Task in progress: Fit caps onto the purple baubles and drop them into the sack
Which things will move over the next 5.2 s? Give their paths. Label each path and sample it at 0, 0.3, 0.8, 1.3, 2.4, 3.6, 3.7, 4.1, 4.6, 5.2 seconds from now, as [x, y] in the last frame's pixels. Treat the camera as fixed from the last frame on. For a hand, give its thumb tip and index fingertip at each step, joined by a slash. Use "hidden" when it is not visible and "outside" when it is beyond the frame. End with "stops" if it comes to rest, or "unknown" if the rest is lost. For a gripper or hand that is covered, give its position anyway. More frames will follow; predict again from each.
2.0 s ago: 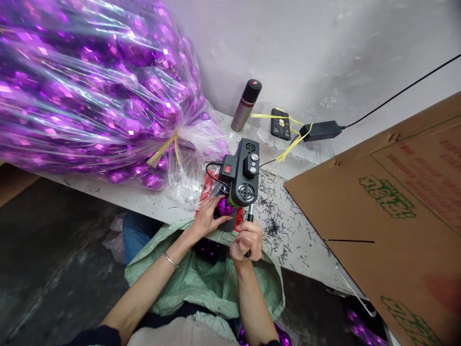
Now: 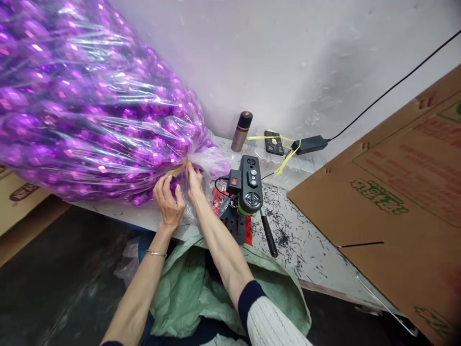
large clear bag of purple baubles: [97, 108] [82, 103] [88, 108] [80, 102] [42, 77] [101, 124] stops
shiny purple bauble: hidden hidden hidden hidden hidden hidden hidden [206, 244] [226, 253] [225, 218]
left hand: [177, 186]/[169, 173] [176, 158]/[167, 140] [166, 157]/[161, 146] [196, 154]/[185, 134] [141, 85]/[118, 73] [214, 195]/[215, 181] [211, 195]/[209, 179] [202, 239]/[210, 232] [227, 258]/[228, 239] [232, 223]/[221, 210]
right hand: [189, 162]/[189, 162] [184, 142]/[182, 145] [180, 154]/[181, 154] [166, 165]/[168, 158] [165, 123]/[164, 121] [203, 269]/[195, 259] [207, 275]/[200, 265] [217, 275]/[217, 254] [230, 260]/[231, 243] [235, 274]/[229, 264]

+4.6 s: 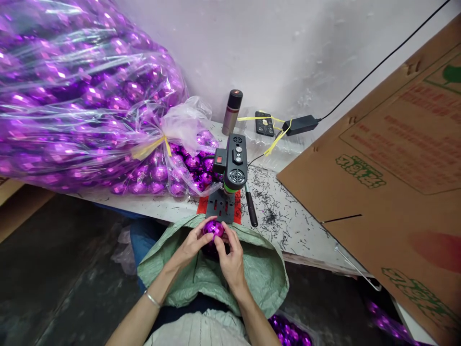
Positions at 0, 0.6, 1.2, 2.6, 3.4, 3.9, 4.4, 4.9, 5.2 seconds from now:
black press lever handle: [251, 209] [251, 209] [251, 209] [243, 222] [253, 213] [249, 218] [251, 216] stops
shiny purple bauble: [214, 231] [215, 200] [224, 202] [224, 202] [223, 220] hidden hidden hidden hidden
shiny purple bauble: hidden hidden hidden hidden hidden [190, 181] [194, 191] [218, 201] [220, 202]
left hand: [214, 234]/[217, 219] [221, 204]/[211, 193] [227, 206]/[222, 193] [228, 207]/[224, 193] [224, 225]/[220, 209] [200, 191]/[202, 186] [192, 189]/[197, 183] [224, 207]/[215, 193] [223, 208]/[217, 193]
right hand: [218, 237]/[219, 222] [224, 249]/[218, 241] [249, 232]/[273, 213] [242, 221]/[233, 223] [248, 202]/[239, 214] [246, 208]/[237, 221] [246, 208]/[238, 219] stops

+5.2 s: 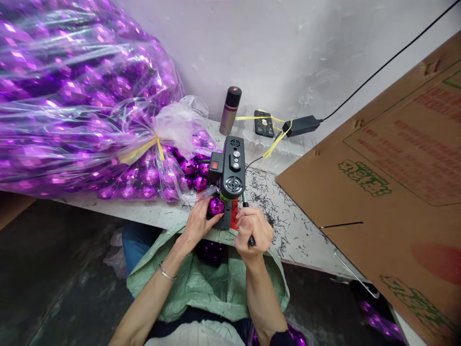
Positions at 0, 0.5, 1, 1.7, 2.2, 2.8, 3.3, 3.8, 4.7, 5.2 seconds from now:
black press lever handle: [250, 229] [250, 231] [248, 231] [248, 230] [249, 231] [250, 231] [249, 231] [245, 233] [241, 233] [237, 232]
left hand: [220, 214]/[214, 197] [220, 210]/[214, 195] [212, 202]/[212, 195] [222, 209]/[216, 196] [219, 212]/[216, 197] [225, 212]/[224, 200] [223, 214]/[218, 197] stops
right hand: [245, 218]/[235, 230] [244, 220]/[234, 229] [243, 220]/[234, 229] [242, 221]/[233, 230] [243, 220]/[234, 229] [243, 219]/[235, 228] [242, 219]/[234, 228] [240, 225]/[231, 231] [239, 231]/[230, 233] [236, 231]/[228, 234]

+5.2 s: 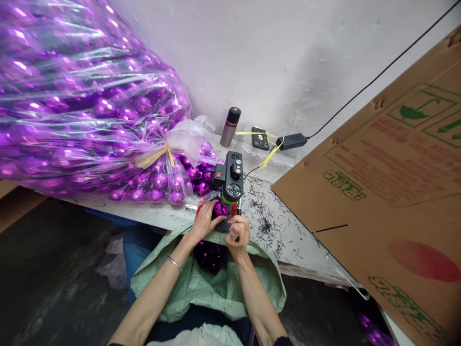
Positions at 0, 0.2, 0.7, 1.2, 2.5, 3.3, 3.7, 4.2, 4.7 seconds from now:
black press lever handle: [238, 232] [251, 222] [245, 227] [247, 227] [252, 221] [249, 225] [242, 231] [241, 231] [238, 232]
shiny purple bauble: [220, 209] [220, 213] [214, 265] hidden hidden hidden hidden hidden hidden
left hand: [223, 216]/[219, 201] [222, 222]/[218, 205] [206, 190]/[203, 183] unknown
right hand: [237, 229]/[229, 233] [246, 214]/[236, 223] [243, 218]/[233, 228] [243, 217]/[234, 228] [247, 210]/[238, 221] [245, 216]/[236, 226] [239, 227]/[231, 231] stops

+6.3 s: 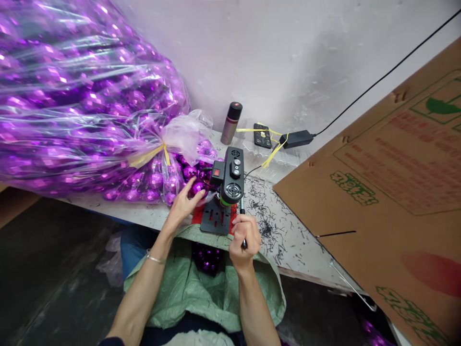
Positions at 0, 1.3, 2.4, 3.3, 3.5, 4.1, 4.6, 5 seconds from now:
shiny purple bauble: [199, 189] [219, 210] [219, 211] [220, 213] [216, 219] hidden hidden hidden
shiny purple bauble: hidden hidden hidden hidden hidden hidden [193, 214] [206, 209]
left hand: [204, 191]/[196, 179] [221, 216]/[216, 201] [222, 219]/[217, 202] [222, 217]/[218, 202] [219, 229]/[217, 212] [199, 175]/[195, 166] [189, 212]/[189, 202] [207, 209]/[201, 203]
right hand: [241, 224]/[232, 237] [242, 223]/[232, 234] [236, 233]/[227, 236] [242, 225]/[231, 235] [246, 218]/[236, 230] [241, 224]/[231, 236] [245, 218]/[234, 232] [246, 216]/[235, 230]

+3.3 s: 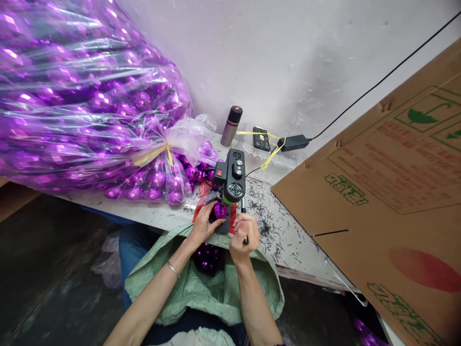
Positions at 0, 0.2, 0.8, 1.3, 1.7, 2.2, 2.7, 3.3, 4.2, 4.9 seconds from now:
black press lever handle: [245, 232] [251, 223] [244, 230] [251, 225] [252, 225] [252, 225] [243, 232] [240, 233] [251, 223] [243, 231]
shiny purple bauble: hidden hidden hidden [195, 211] [207, 208] [218, 210] [220, 210] [220, 210] [218, 214] hidden
left hand: [222, 216]/[219, 201] [219, 228]/[217, 210] [200, 174]/[197, 166] [192, 210]/[191, 200] [208, 208]/[202, 202] [221, 216]/[214, 201] [222, 217]/[217, 202] [223, 217]/[217, 203] [220, 223]/[216, 208] [205, 172]/[201, 170]
right hand: [243, 222]/[233, 231] [248, 214]/[238, 226] [242, 221]/[233, 232] [247, 214]/[237, 227] [248, 213]/[238, 226] [247, 212]/[237, 224] [241, 224]/[231, 231] [239, 229]/[228, 234] [248, 215]/[237, 226] [241, 223]/[232, 233]

